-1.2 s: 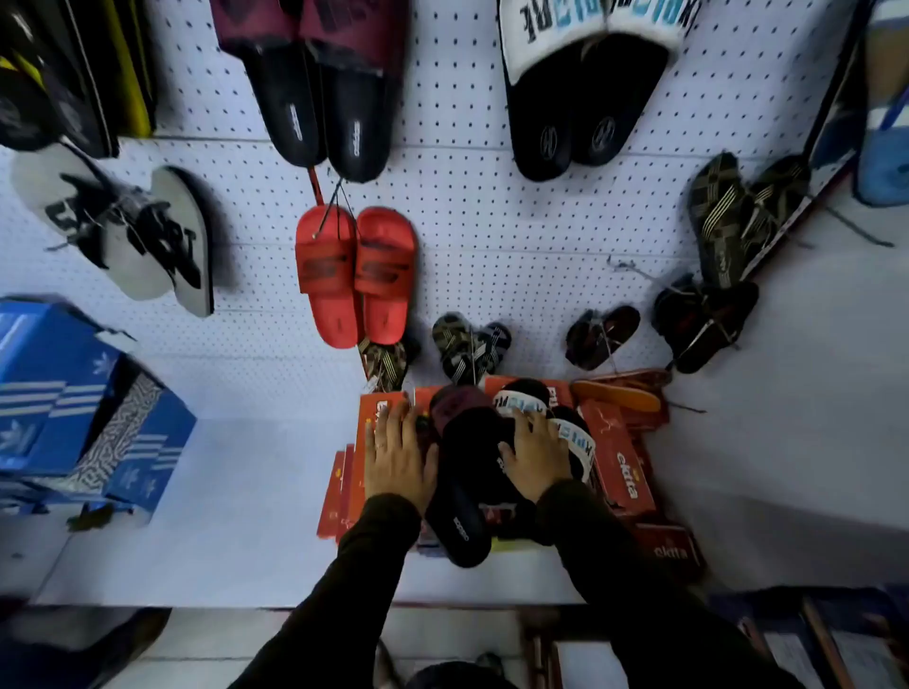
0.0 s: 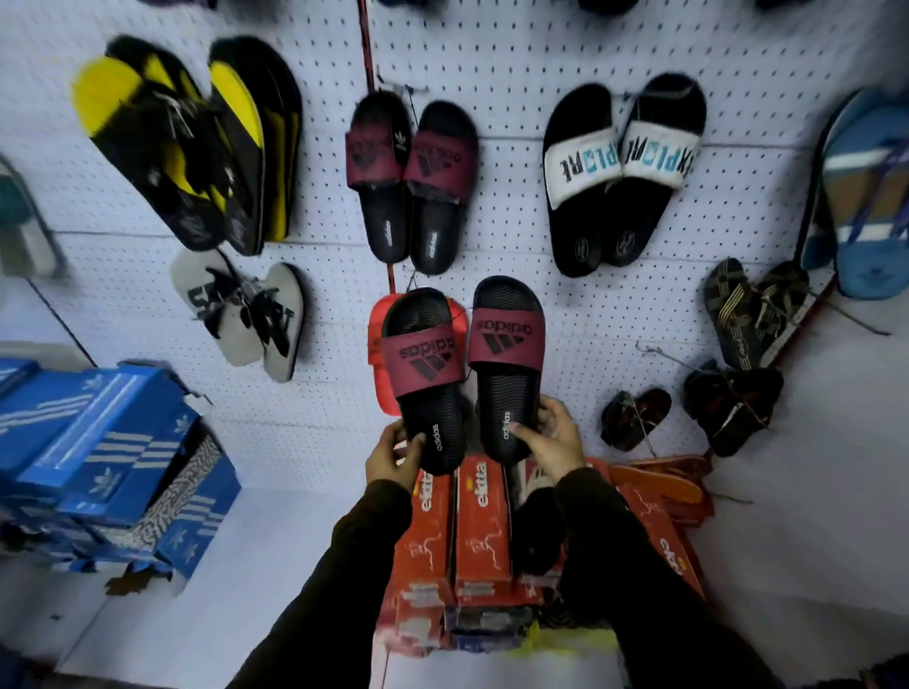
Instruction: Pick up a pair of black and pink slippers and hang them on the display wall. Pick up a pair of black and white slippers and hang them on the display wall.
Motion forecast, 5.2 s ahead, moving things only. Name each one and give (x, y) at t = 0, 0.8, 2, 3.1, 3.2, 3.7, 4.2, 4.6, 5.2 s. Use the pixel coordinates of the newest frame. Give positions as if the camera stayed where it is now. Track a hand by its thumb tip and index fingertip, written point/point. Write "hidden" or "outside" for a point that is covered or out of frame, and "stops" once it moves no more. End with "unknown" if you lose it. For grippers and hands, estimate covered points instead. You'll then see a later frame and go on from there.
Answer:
black and pink Adidas slippers (pair): (466, 372) (387, 144) (400, 195) stops
black and white Explore slippers (pair): (540, 514) (540, 514) (540, 514) (594, 452) (598, 425) (643, 246) (656, 172) (642, 187) (635, 181)
left hand: (421, 437)/(409, 424) (331, 215)/(315, 208) (499, 484)/(496, 480) (536, 497)/(518, 490) (538, 479)/(521, 470) (561, 329)/(540, 313) (581, 246)/(557, 238) (583, 239)/(550, 210) (631, 212)/(622, 167)
right hand: (510, 433)/(525, 406) (452, 221)/(475, 192) (570, 506)/(573, 494) (618, 522)/(620, 502) (623, 495)/(627, 469) (674, 324)/(685, 299) (692, 252)/(701, 226) (704, 220)/(742, 190) (661, 206)/(690, 160)

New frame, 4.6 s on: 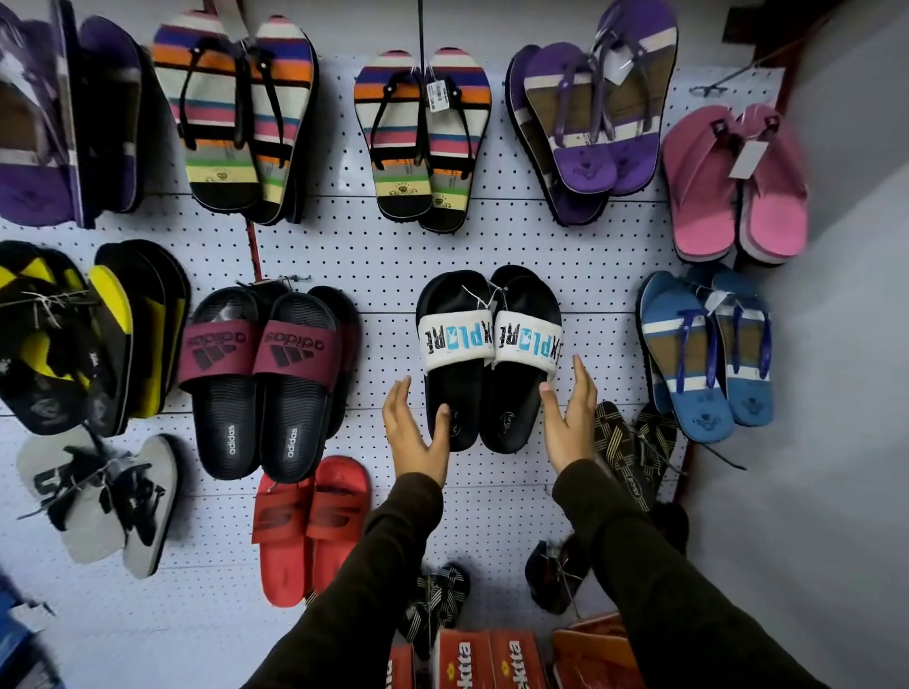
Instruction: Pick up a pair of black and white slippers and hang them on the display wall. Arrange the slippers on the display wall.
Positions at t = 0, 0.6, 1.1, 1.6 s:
left hand: (442, 408)/(412, 381) (483, 381)/(472, 341) (311, 382)/(291, 338) (260, 398)/(235, 348)
right hand: (546, 384)/(575, 357) (512, 372)/(529, 332) (363, 377)/(381, 326) (286, 402)/(291, 349)

